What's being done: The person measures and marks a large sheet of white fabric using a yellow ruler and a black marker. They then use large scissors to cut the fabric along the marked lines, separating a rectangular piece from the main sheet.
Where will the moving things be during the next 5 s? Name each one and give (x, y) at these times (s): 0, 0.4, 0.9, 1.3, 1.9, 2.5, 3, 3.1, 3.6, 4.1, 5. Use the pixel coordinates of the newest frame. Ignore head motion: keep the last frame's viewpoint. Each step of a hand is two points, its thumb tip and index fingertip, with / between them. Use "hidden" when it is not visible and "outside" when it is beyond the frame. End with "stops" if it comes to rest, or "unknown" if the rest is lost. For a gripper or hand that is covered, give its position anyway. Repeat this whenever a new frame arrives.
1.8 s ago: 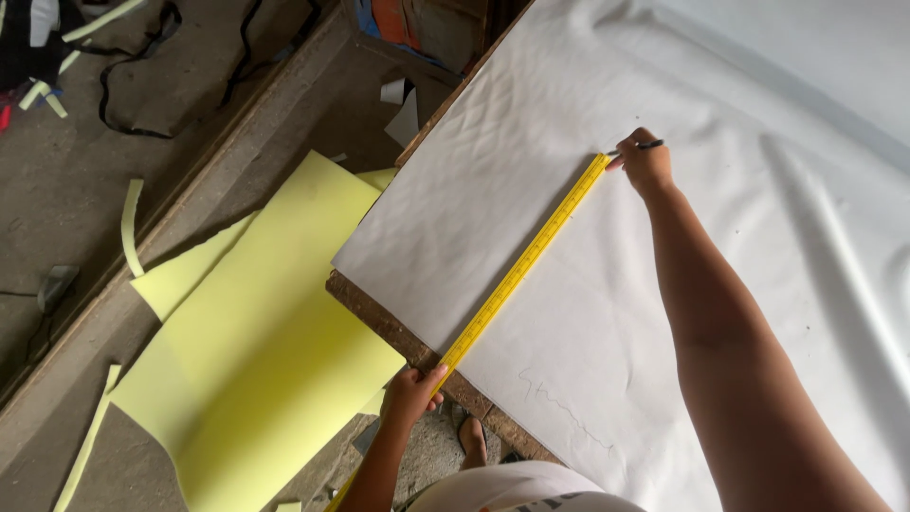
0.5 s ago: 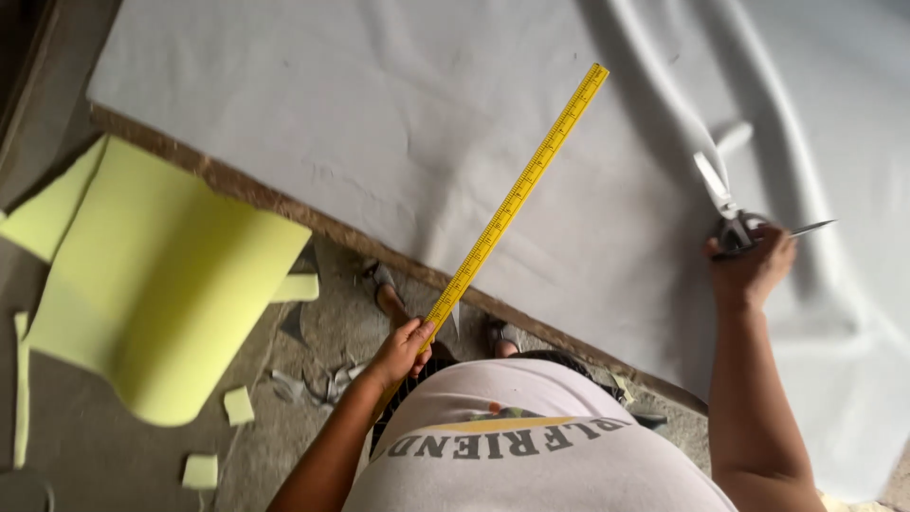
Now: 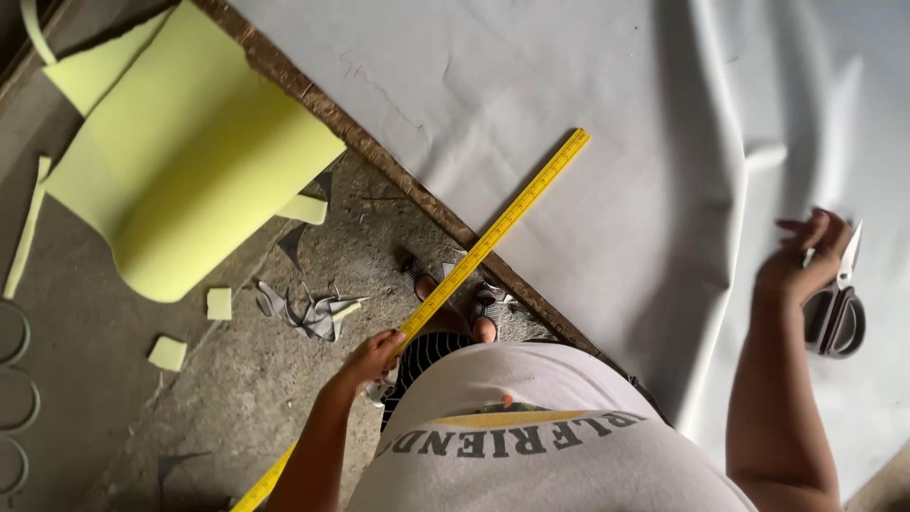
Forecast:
yellow ruler: (435, 302) (423, 320) (413, 333) (410, 337) (420, 325) (470, 246) (474, 240) (476, 240) (476, 240) (480, 236) (483, 231)
black pen: (810, 253) (658, 179) (618, 188) (609, 159) (600, 165) (635, 105) (631, 107) (633, 108) (637, 102) (667, 83) (710, 16)
left hand: (402, 336)/(406, 347) (397, 344)/(390, 372) (391, 353)/(382, 385) (391, 354)/(383, 386) (404, 340)/(395, 371) (470, 245)/(464, 260) (471, 244)/(465, 262) stops
right hand: (830, 214)/(812, 215) (638, 160)/(637, 160) (599, 182)/(597, 172) (592, 159)/(586, 156) (583, 150)/(581, 146) (603, 114)/(627, 95) (597, 117)/(622, 99) (597, 118)/(622, 99) (605, 109)/(625, 91) (647, 83)/(637, 87) (694, 19)/(688, 22)

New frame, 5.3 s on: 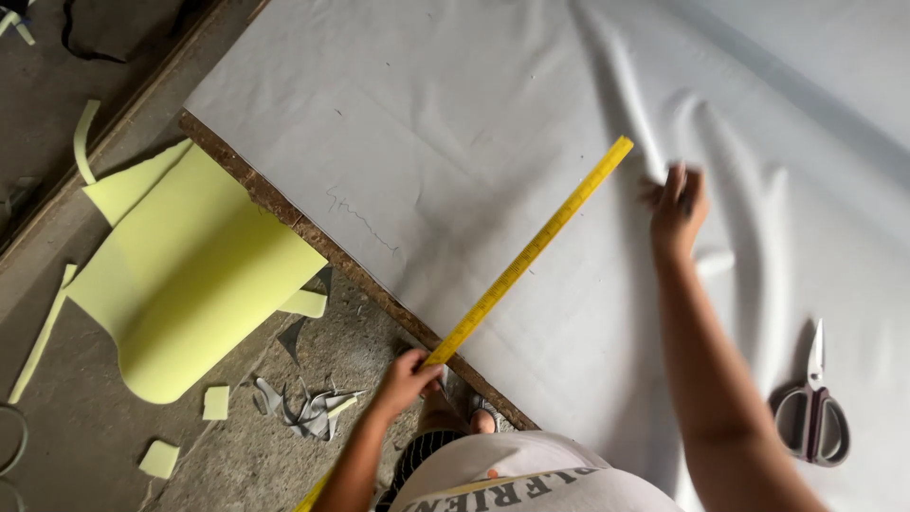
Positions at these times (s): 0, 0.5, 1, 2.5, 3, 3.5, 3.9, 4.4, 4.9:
yellow ruler: (461, 333) (399, 144) (537, 177) (490, 106) (490, 114) (519, 99) (507, 83) (512, 82) (515, 95)
black pen: (685, 203) (593, 321) (618, 256) (646, 243) (633, 207) (635, 218) (643, 198) outside (654, 171)
left hand: (441, 368)/(435, 365) outside (445, 119)/(450, 121) outside (368, 20)/outside (420, 28)/outside (423, 29)/outside (423, 38)/outside (427, 30)/outside
right hand: (678, 165)/(665, 174) (546, 325)/(571, 273) (591, 255)/(604, 231) (652, 223)/(635, 223) (628, 197)/(631, 187) (633, 206)/(643, 199) (650, 172)/(655, 177) outside (645, 161)/(635, 163)

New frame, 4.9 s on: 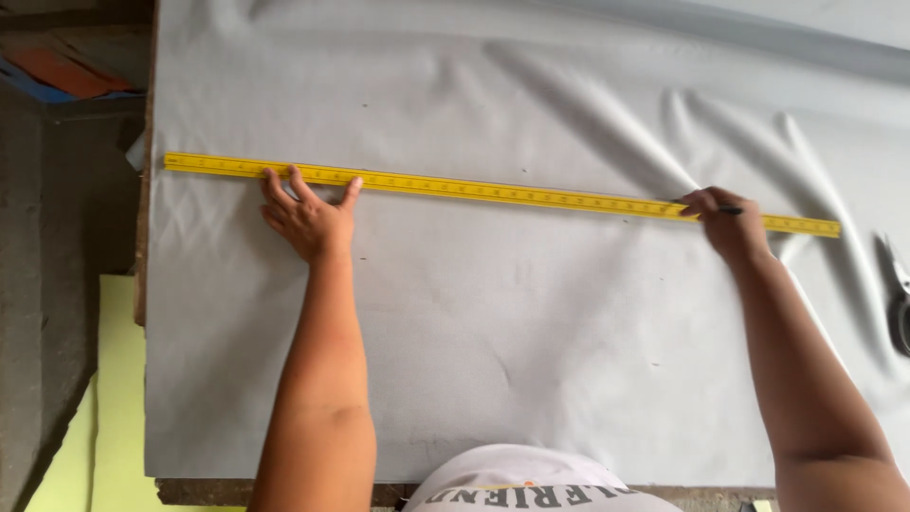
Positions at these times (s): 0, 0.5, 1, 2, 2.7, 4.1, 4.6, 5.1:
yellow ruler: (505, 193) (516, 296) (448, 290) (441, 269) (471, 278) (568, 381) (494, 408) (479, 357)
black pen: (714, 208) (705, 311) (643, 320) (699, 301) (330, 238) (707, 380) (756, 435) (741, 391)
left hand: (359, 180)/(291, 168) (341, 287)/(267, 280) (349, 277)/(283, 268) (351, 270)/(281, 263) (361, 280)/(291, 269) unknown
right hand: (697, 200)/(682, 203) (673, 314)/(691, 304) (617, 320)/(630, 321) (660, 296)/(685, 290) (327, 241)/(322, 236) (672, 396)/(690, 387) (702, 434)/(739, 423) (693, 389)/(729, 375)

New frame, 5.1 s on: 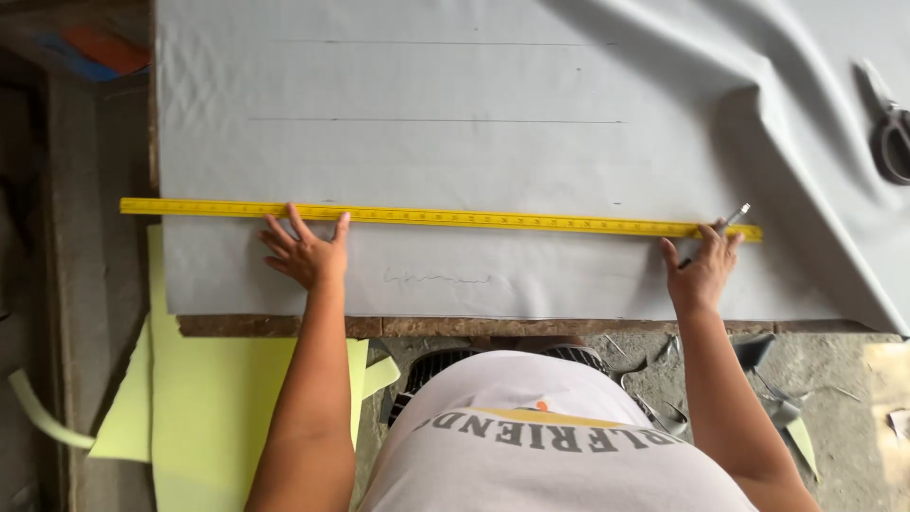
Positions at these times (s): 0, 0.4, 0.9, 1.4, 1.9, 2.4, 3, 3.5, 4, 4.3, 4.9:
yellow ruler: (448, 218) (464, 211) (441, 210) (435, 212) (482, 211) (451, 216) (601, 265) (650, 245) (653, 226) (653, 229) (650, 218)
black pen: (714, 236) (723, 225) (723, 222) (599, 163) (289, 188) (660, 216) (702, 355) (675, 406) (665, 422) (671, 422) (767, 258)
left hand: (347, 216)/(287, 206) (354, 210)/(293, 200) (356, 211)/(297, 204) (363, 219)/(300, 207) (369, 227)/(304, 213) (359, 217)/(298, 215) (527, 205)/(493, 155) (644, 205)/(641, 146) (650, 212)/(648, 152) stops
right hand: (666, 241)/(703, 224) (670, 232)/(705, 216) (669, 231)/(703, 212) (593, 165)/(589, 148) (277, 190)/(272, 200) (639, 209)/(626, 212) (657, 368)/(678, 358) (640, 416)/(656, 419) (632, 422)/(646, 425) (638, 419)/(651, 419) (758, 259)/(769, 251)

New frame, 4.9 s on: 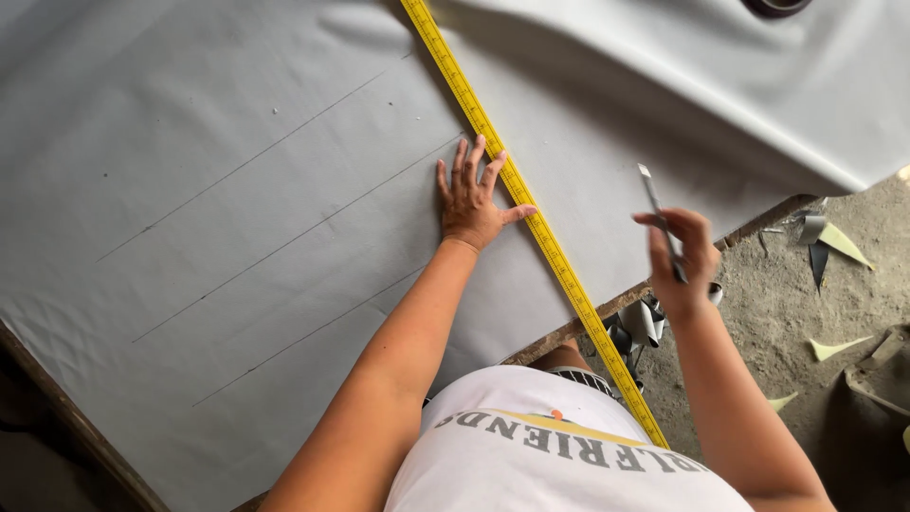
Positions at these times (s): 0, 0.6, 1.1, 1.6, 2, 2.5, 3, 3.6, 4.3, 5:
yellow ruler: (537, 225) (510, 167) (552, 214) (522, 190) (524, 222) (587, 293) outside outside stops
black pen: (661, 223) (473, 10) (510, 51) (460, 22) (587, 269) (669, 367) (885, 150) outside outside outside
large dark-handled scissors: (776, 7) (776, 7) (776, 7) (776, 7) (776, 7) (776, 7) (776, 7) (776, 7) outside (673, 357)
left hand: (538, 213)/(502, 154) (538, 206)/(504, 148) (540, 208)/(491, 148) (539, 204)/(496, 148) (539, 210)/(497, 148) (528, 213)/(488, 160) (548, 287)/(535, 259) (562, 262)/(545, 237) (558, 260)/(542, 233) (591, 308)/(570, 268)
right hand: (653, 228)/(659, 216) (475, 18)/(461, 20) (495, 51)/(485, 48) (458, 24)/(452, 29) (579, 265)/(579, 272) (629, 369)/(654, 374) (798, 122)/(827, 127) outside (761, 8)/outside (665, 347)/(655, 363)

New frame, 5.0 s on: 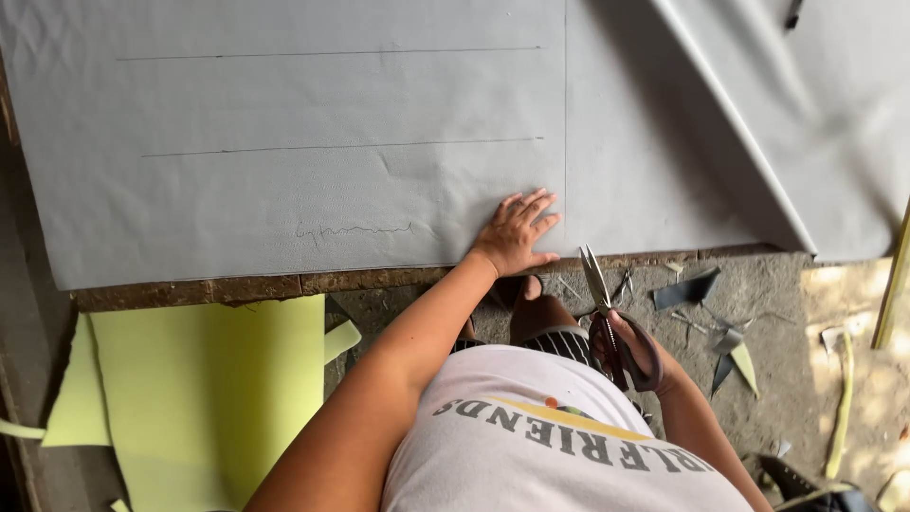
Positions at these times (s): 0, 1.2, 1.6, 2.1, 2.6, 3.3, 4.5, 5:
large dark-handled scissors: (610, 320) (661, 299) (677, 245) (656, 313) (602, 302) (586, 298) (652, 210) (652, 210)
large white fabric sheet: (476, 121) (476, 121) (476, 121) (481, 101) (481, 110) (482, 105) (490, 88) (495, 89)
left hand: (557, 258)/(557, 215) (559, 263)/(554, 217) (558, 260)/(555, 219) (557, 249)/(553, 223) (558, 256)/(561, 239) (560, 246)/(558, 250) (518, 258)/(522, 243) (520, 253)/(523, 246)
right hand: (607, 309)/(589, 328) (647, 297)/(641, 291) (650, 242)/(678, 236) (633, 315)/(628, 314) (581, 295)/(570, 300) (570, 293)/(567, 302) (768, 158)/(791, 141) unknown

